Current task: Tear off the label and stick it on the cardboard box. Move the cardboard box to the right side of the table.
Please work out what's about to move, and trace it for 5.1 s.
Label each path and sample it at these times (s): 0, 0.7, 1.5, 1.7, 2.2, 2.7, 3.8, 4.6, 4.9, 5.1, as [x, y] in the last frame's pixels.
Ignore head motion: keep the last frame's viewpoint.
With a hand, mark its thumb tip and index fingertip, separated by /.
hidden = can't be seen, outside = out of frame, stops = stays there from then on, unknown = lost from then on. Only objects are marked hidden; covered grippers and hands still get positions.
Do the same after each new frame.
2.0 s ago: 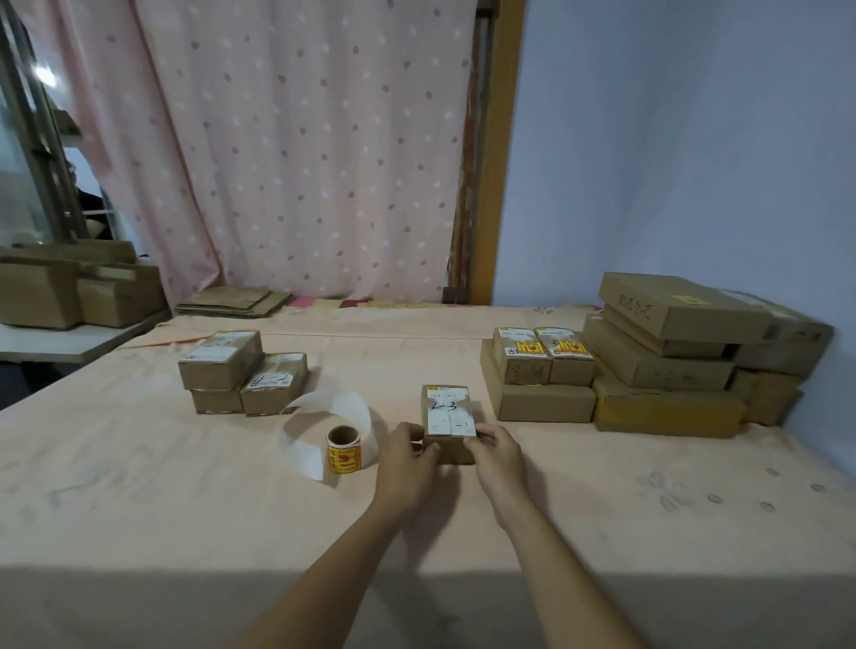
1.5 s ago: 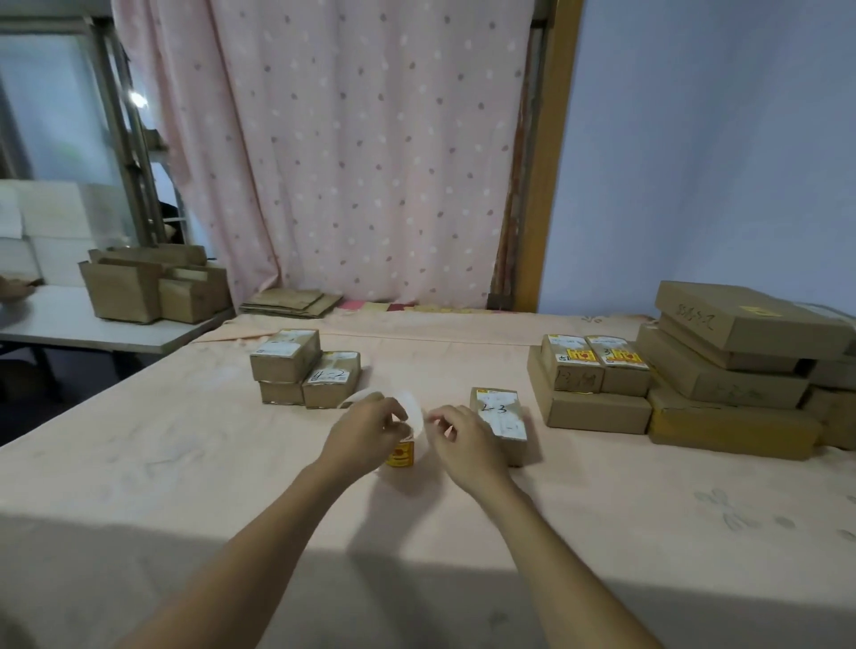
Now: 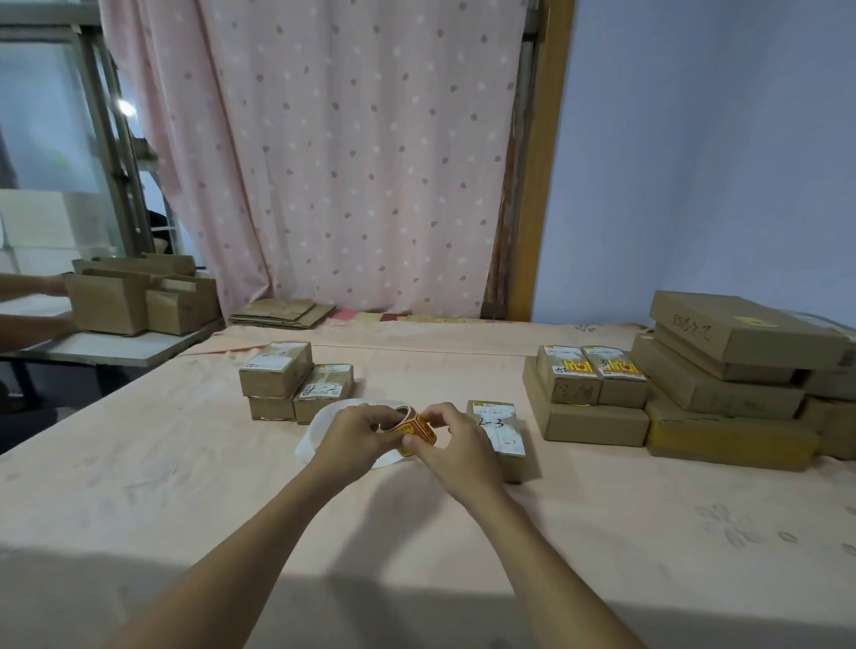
small cardboard box marked 2-3: [498, 436] [498, 436] [498, 436] [498, 436] [498, 436] [498, 436] [496, 440] [574, 346] [612, 345] [613, 353]
roll of yellow stickers with white backing strip: [409, 430] [393, 442] [400, 474] [393, 466] stops
yellow and red fragile sticker: hidden hidden [467, 430] [493, 436] [510, 433] [510, 430] [508, 435] [603, 343] [643, 336] [644, 340]
left hand: [410, 435]/[418, 428] [390, 447]/[393, 448] [417, 430]/[421, 444] [463, 425]/[467, 433] [494, 428]/[494, 431] [492, 429]/[484, 414] [468, 439]/[474, 446] [570, 379]/[564, 352] [609, 361]/[607, 344] [613, 360]/[610, 349]
right hand: [407, 436]/[421, 422] [447, 422]/[445, 425] [479, 433]/[479, 424] [497, 431]/[493, 421] [518, 438]/[518, 427] [520, 431]/[513, 422] [522, 439]/[524, 435] [608, 368]/[613, 349] [650, 365]/[652, 344] [649, 369]/[653, 350]

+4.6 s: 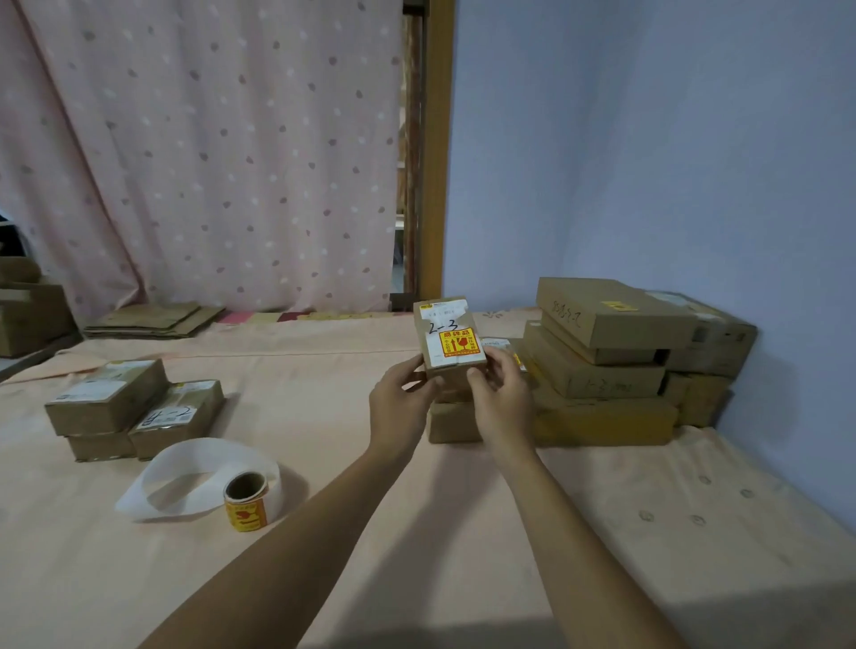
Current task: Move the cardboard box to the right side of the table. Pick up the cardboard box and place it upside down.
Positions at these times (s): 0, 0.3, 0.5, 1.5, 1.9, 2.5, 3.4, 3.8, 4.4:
small cardboard box marked 2-3: [449, 343] [494, 337] [498, 344] [492, 344] [493, 345] [499, 335] [517, 338] stops
small cardboard box with white shipping label: [107, 396] [107, 396] [107, 396] [107, 396] [107, 396] [107, 396] [107, 396] [107, 396] [125, 384]
yellow and red fragile sticker: [459, 343] [503, 333] stops
left hand: [436, 382]/[430, 352] [482, 357]/[482, 339] [490, 354]/[488, 342] [490, 371]/[484, 345] [494, 372]/[484, 353] [423, 363]/[411, 352] [38, 425]/[29, 424] [45, 413]/[32, 415] [48, 386]/[74, 394]
right hand: [474, 367]/[479, 345] [521, 358]/[524, 335] [524, 361]/[528, 340] [509, 374]/[523, 347] [513, 373]/[522, 352] [486, 348]/[498, 333] [112, 412]/[138, 395] [91, 410]/[134, 399] [107, 383]/[118, 378]

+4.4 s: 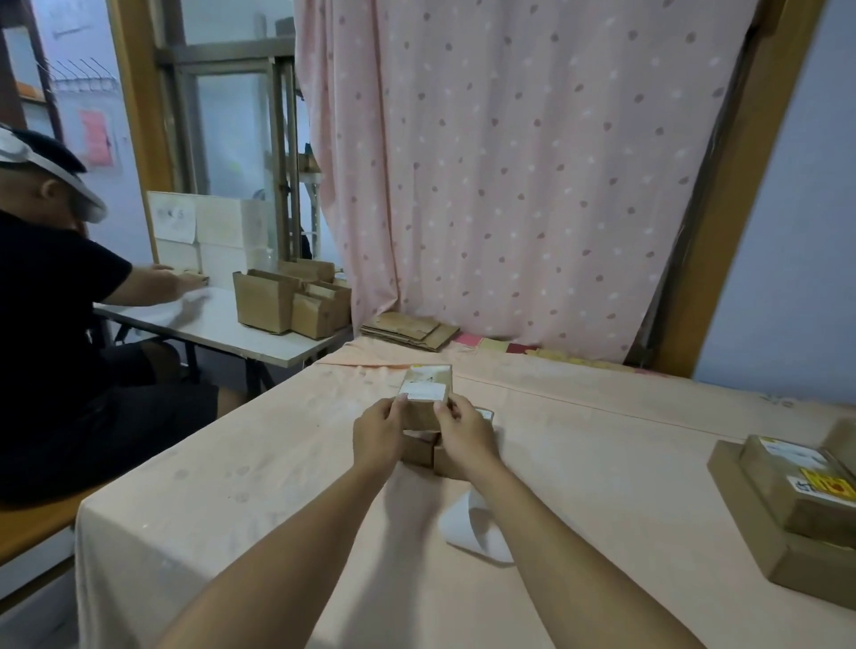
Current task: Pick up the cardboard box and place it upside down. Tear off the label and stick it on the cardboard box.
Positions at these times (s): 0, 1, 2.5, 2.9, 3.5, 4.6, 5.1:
small cardboard box with white shipping label: [425, 397] [685, 524] [683, 551] stops
roll of yellow stickers with white backing strip: [558, 576] [558, 576] [567, 577] [638, 558] [597, 555] [567, 565] [566, 567]
yellow and red fragile sticker: hidden hidden hidden hidden hidden [678, 565] [700, 569]
left hand: [400, 394]/[408, 403] [690, 563]/[679, 543] [574, 583]/[569, 587] [653, 549]/[660, 566] [594, 580]/[599, 556] [564, 585]/[576, 570] [628, 560]/[623, 580]
right hand: [440, 403]/[441, 397] [747, 589]/[752, 577] [741, 610]/[741, 588] [639, 596]/[655, 552] [618, 591]/[623, 555] [695, 579]/[709, 557] [718, 583]/[732, 574]

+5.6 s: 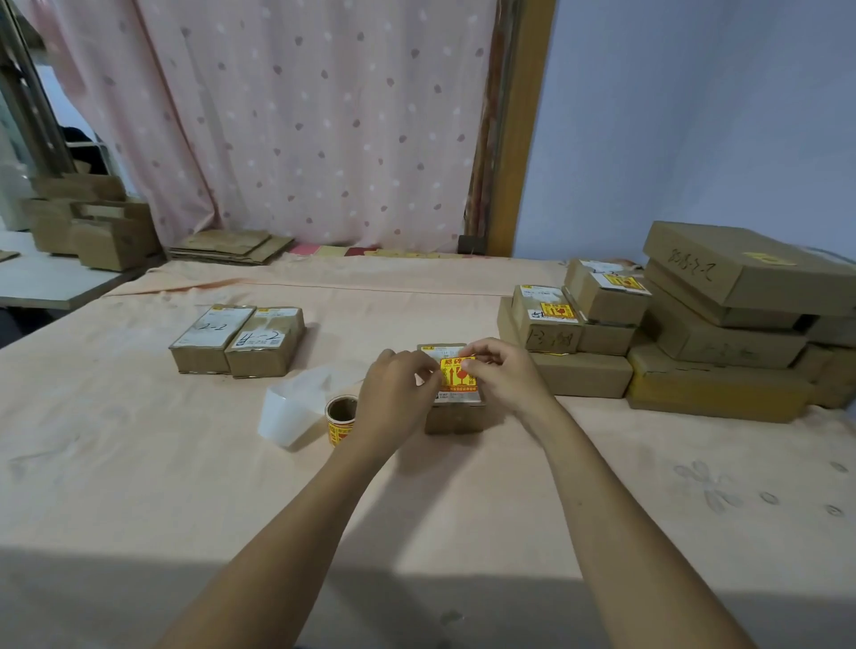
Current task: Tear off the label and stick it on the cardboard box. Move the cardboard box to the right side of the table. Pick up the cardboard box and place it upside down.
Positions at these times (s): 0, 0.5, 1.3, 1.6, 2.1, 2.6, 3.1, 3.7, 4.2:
small cardboard box with white shipping label: [451, 388] [451, 388] [453, 383] [475, 328] [547, 283] [557, 290] stops
yellow and red fragile sticker: [457, 373] [458, 386] [459, 385] [480, 337] [552, 279] [569, 284] stops
left hand: [434, 368]/[438, 366] [441, 387]/[443, 383] [431, 383]/[429, 383] [451, 341]/[453, 339] [519, 305]/[525, 278] [533, 304]/[534, 286] [541, 301]/[536, 284] [459, 297]/[454, 287] [235, 334]/[234, 330]
right hand: [464, 364]/[461, 357] [459, 382]/[456, 370] [470, 392]/[476, 392] [487, 360]/[504, 346] [564, 312]/[582, 294] [568, 324]/[589, 297] [556, 343]/[565, 318] [489, 330]/[490, 313] [304, 333]/[317, 315]

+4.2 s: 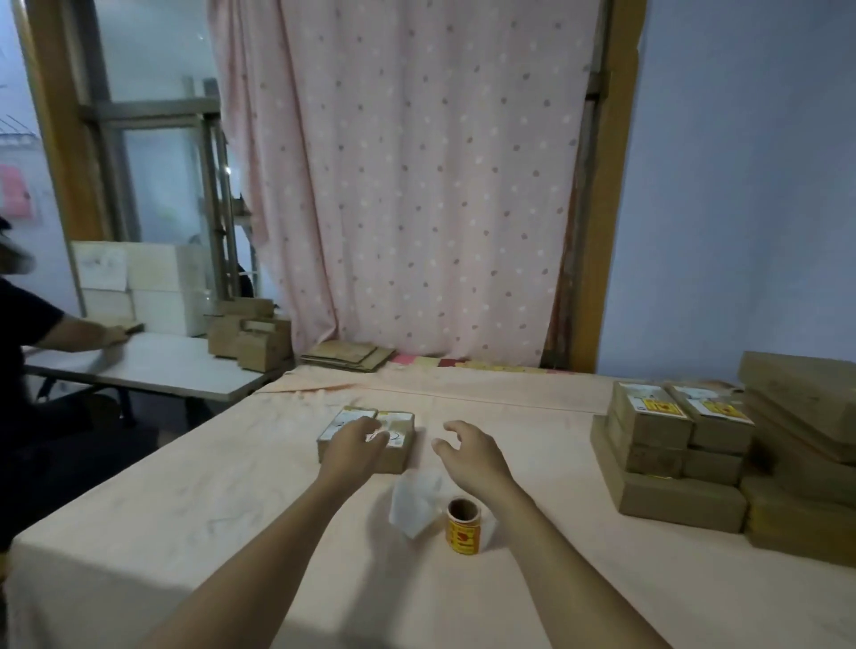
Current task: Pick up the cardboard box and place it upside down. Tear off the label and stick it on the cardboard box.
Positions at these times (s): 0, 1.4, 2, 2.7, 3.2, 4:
small cardboard box marked 4-2: [391, 440] [399, 409] [497, 416] [567, 504] stops
left hand: [382, 433]/[378, 430] [376, 422]/[379, 421] [472, 433]/[474, 428] [543, 513]/[547, 515] [530, 525]/[530, 512] [435, 538]/[458, 520]
right hand: [438, 437]/[444, 422] [413, 428]/[414, 424] [524, 438]/[524, 431] [596, 526]/[595, 524] [597, 530]/[596, 524] [474, 547]/[478, 546]

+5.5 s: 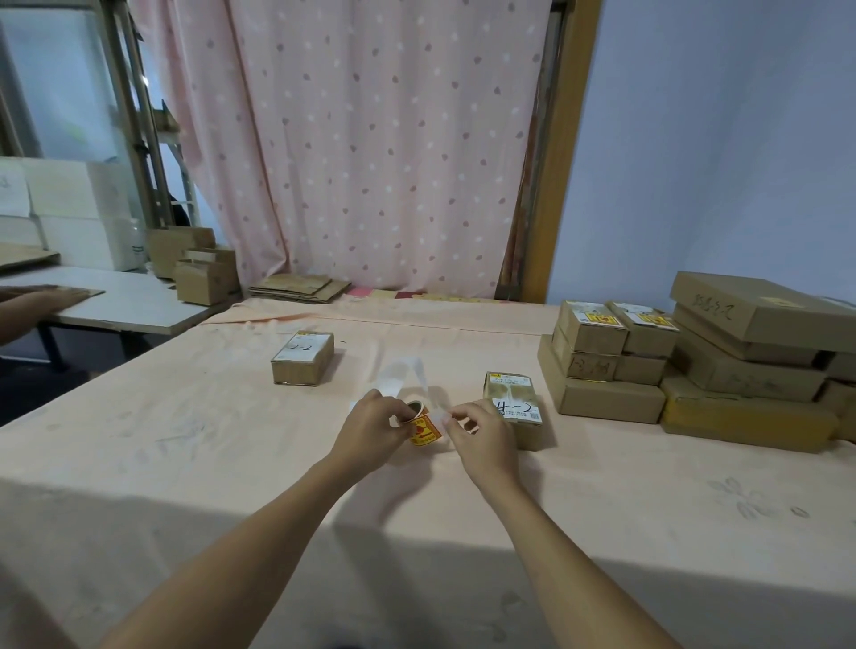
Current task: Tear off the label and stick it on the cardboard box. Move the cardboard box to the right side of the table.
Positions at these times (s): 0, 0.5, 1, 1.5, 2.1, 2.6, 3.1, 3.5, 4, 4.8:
small cardboard box marked 4-2: [514, 408] [514, 408] [514, 408] [514, 408] [519, 407] [520, 407] [518, 404] [556, 343] [681, 285] [663, 298]
yellow and red fragile sticker: hidden hidden [497, 410] [525, 405] [522, 402] [520, 406] [520, 399] [559, 342] [683, 280] [667, 290]
left hand: [413, 423]/[421, 415] [401, 429]/[410, 426] [420, 436]/[415, 434] [483, 410]/[485, 419] [494, 409]/[493, 408] [502, 411]/[496, 410] [505, 424]/[504, 405] [536, 370]/[534, 340] [647, 311]/[655, 286] [651, 317]/[647, 298]
right hand: [446, 419]/[446, 419] [495, 407]/[491, 402] [511, 411]/[518, 401] [536, 405]/[537, 397] [530, 395]/[524, 390] [540, 401]/[540, 400] [531, 414]/[533, 408] [572, 371]/[582, 351] [699, 311]/[707, 295] [680, 323]/[686, 306]

